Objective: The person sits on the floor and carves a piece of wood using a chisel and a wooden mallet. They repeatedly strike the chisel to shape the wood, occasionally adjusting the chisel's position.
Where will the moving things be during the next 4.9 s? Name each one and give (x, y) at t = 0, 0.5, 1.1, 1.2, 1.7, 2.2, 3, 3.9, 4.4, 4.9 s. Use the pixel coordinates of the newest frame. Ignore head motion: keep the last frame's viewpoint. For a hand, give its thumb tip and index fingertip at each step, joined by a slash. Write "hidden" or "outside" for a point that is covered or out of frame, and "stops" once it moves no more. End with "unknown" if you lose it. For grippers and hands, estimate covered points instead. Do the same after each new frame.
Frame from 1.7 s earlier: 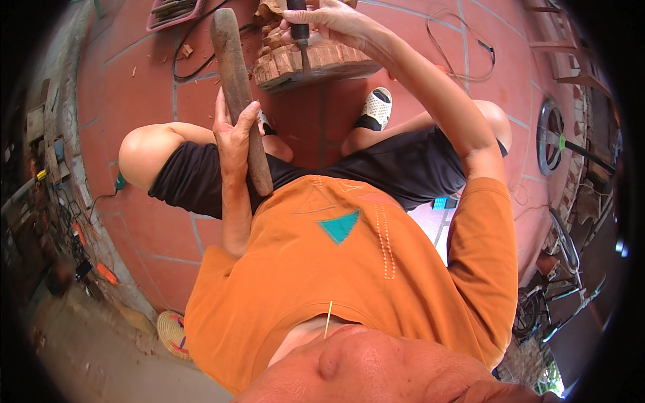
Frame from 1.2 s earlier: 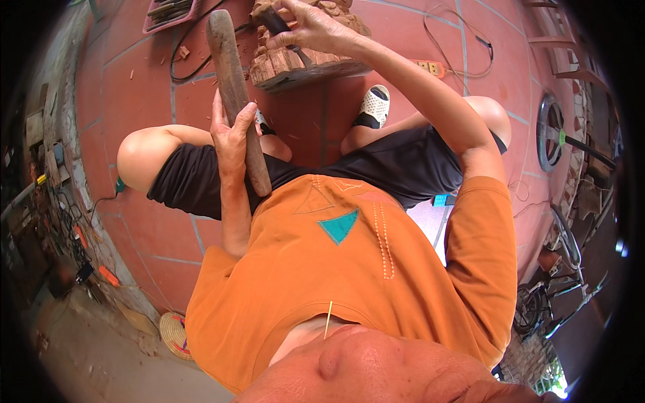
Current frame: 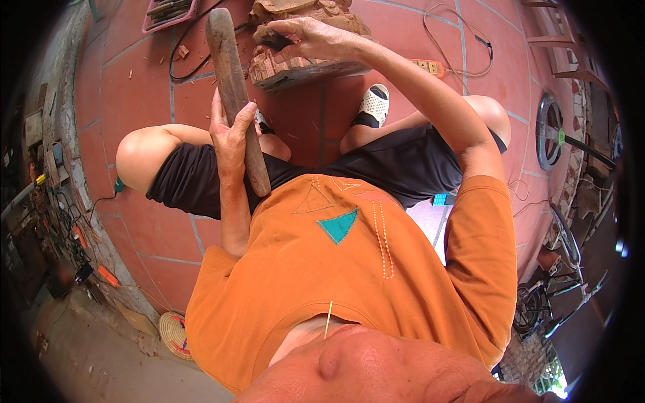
long wooden mallet: (235, 101) (205, 103) (248, 94) (241, 95) (242, 93) (224, 92) (217, 91) (206, 91) (222, 89) (228, 87)
dark-handled chisel: (276, 40) (279, 44) (276, 47) (275, 48) (281, 35) (282, 29) (278, 30) (275, 34) (286, 19) (280, 17)
left hand: (253, 104)/(232, 82) (233, 108)/(204, 88) (260, 107)/(231, 81) (259, 108)/(235, 81) (260, 107)/(235, 79) (246, 106)/(219, 81) (242, 106)/(206, 78) (235, 99)/(201, 72) (243, 98)/(222, 73) (250, 97)/(226, 71)
right hand: (270, 64)/(261, 35) (273, 66)/(260, 37) (274, 68)/(260, 40) (273, 68)/(259, 41) (276, 55)/(263, 31) (279, 46)/(263, 24) (269, 50)/(256, 26) (273, 52)/(263, 24) (279, 33)/(271, 13) (277, 32)/(262, 11)

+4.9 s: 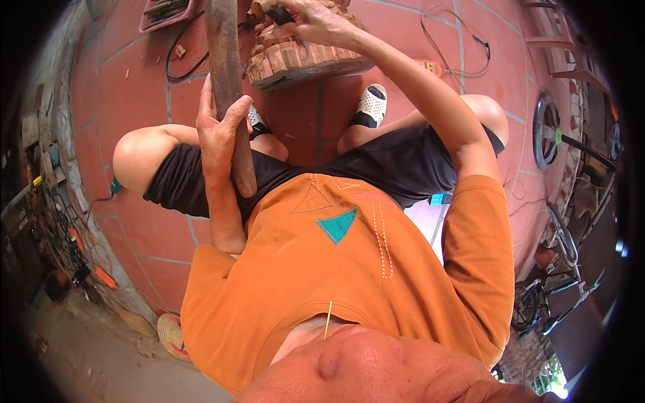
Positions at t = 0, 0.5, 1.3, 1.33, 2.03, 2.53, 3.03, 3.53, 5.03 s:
long wooden mallet: (228, 86) (233, 85) (249, 84) (247, 83) (217, 70) (214, 4) outside (295, 6) outside
dark-handled chisel: (281, 16) (280, 20) (282, 24) (284, 18) (333, 10) (354, 24) (348, 27) (337, 33) (342, 26)
left hand: (250, 96)/(226, 70) (254, 96)/(227, 67) (268, 93)/(238, 64) (268, 94)/(240, 65) (238, 82)/(208, 46) outside (301, 10)/outside (314, 23)/outside (328, 12)/outside
right hand: (278, 31)/(263, 9) (277, 37)/(261, 15) (277, 41)/(261, 18) (278, 39)/(263, 16) (313, 0)/outside (348, 19)/(361, 10) (337, 25)/(352, 18) (331, 26)/(344, 20) (330, 24)/(343, 21)

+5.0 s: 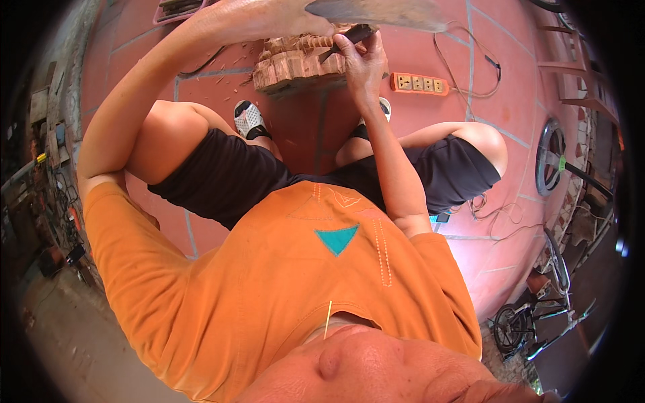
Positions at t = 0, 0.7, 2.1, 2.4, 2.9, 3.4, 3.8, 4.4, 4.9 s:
long wooden mallet: (317, 10) (312, 17) (306, 32) (301, 14) (306, 37) (299, 29) (306, 19) (314, 43) (213, 33)
dark-handled chisel: (348, 39) (347, 40) (349, 51) (356, 51) (354, 55) (359, 54) (357, 51) (351, 59) (363, 43)
left hand: (329, 28)/outside (319, 38)/outside (316, 48)/outside (306, 36)/outside (324, 63)/(358, 4) (296, 54)/(325, 9) (312, 42)/outside (321, 58)/(357, 16) outside
right hand: (336, 36)/(349, 33) (339, 33)/(351, 30) (353, 40)/(359, 35) (349, 45)/(359, 41) (343, 48)/(359, 37) (357, 46)/(360, 44) (348, 47)/(360, 43) (351, 48)/(357, 43) (357, 37)/(369, 29)

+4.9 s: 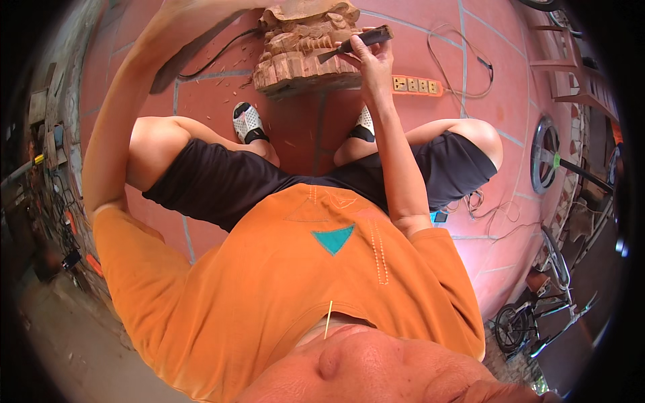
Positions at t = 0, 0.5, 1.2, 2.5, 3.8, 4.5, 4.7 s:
long wooden mallet: (217, 28) (229, 80) (239, 87) (208, 84) (232, 87) (232, 86) (244, 87)
dark-handled chisel: (358, 42) (322, 19) (296, 31) (284, 45) (289, 35) (280, 40) (281, 42)
left hand: outside (250, 89)/(246, 68) (262, 96)/(253, 82) (238, 88)/(218, 71) (249, 97)/(236, 79) (255, 86)/(232, 71) (260, 95)/(244, 75)
right hand: (352, 37)/(363, 29) (308, 30)/(312, 12) (286, 48)/(280, 26) (281, 63)/(271, 36) (287, 54)/(280, 30) (281, 56)/(272, 31) (290, 58)/(276, 36)

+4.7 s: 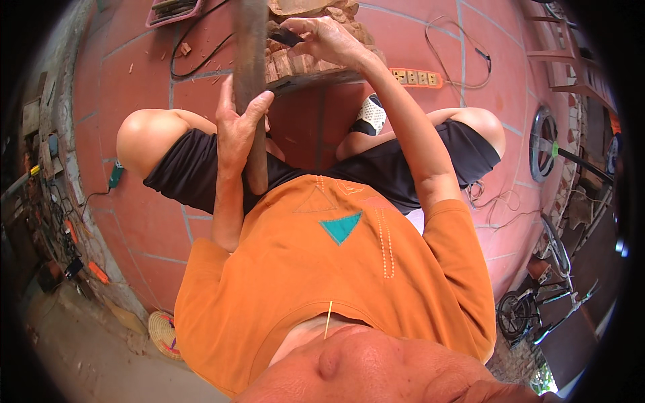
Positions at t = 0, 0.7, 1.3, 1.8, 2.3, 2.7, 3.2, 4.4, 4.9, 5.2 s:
long wooden mallet: (251, 83) (237, 81) (249, 85) (253, 82) (257, 84) (257, 86) (252, 85) (257, 87) (266, 85) (274, 88)
dark-handled chisel: (286, 37) (315, 26) (303, 32) (299, 36) (334, 22) (319, 33) (310, 37) (318, 40) (313, 44) (313, 50)
left hand: (268, 91)/(250, 71) (255, 90)/(245, 78) (270, 97)/(252, 76) (274, 91)/(256, 69) (277, 94)/(261, 74) (276, 98)/(260, 78) (276, 98)/(258, 73) (277, 100)/(260, 77) (288, 101)/(261, 70) (289, 109)/(262, 71)
right hand: (295, 54)/(281, 31) (319, 41)/(302, 15) (303, 47)/(291, 23) (300, 52)/(291, 24) (325, 35)/(318, 16) (315, 44)/(305, 25) (309, 47)/(293, 25) (310, 56)/(304, 30) (309, 58)/(303, 36) (311, 62)/(297, 34)

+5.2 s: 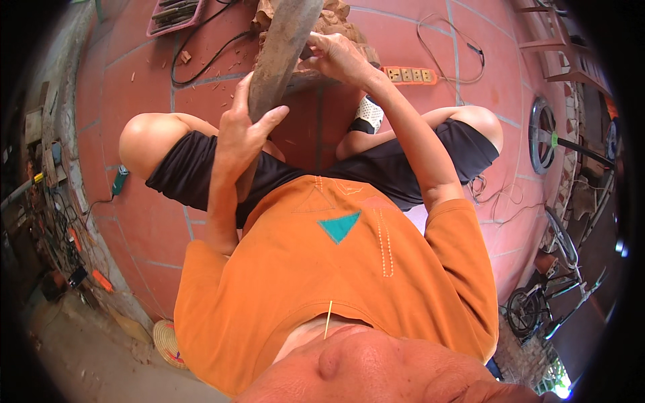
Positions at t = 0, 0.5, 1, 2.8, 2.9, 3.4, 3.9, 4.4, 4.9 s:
long wooden mallet: (269, 86) (265, 77) (212, 52) outside outside (299, 11) (280, 7) (262, 0) (270, 4)
dark-handled chisel: (306, 50) (313, 41) (357, 20) (297, 19) (295, 18) (332, 36) (353, 52) (368, 33) (366, 41)
left hand: (284, 106)/(257, 70) (280, 96)/(256, 64) (231, 31)/(235, 20) (279, 22)/outside (273, 24)/outside (294, 35)/outside (289, 29)/(298, 5) (279, 14)/outside (289, 19)/outside
right hand: (305, 62)/(290, 35) (307, 58)/(299, 35) (342, 30)/(344, 16) (284, 32)/(291, 18) (284, 30)/(288, 16) (314, 45)/(322, 35) (342, 55)/(343, 48) (353, 33)/(359, 27) (349, 45)/(353, 37)

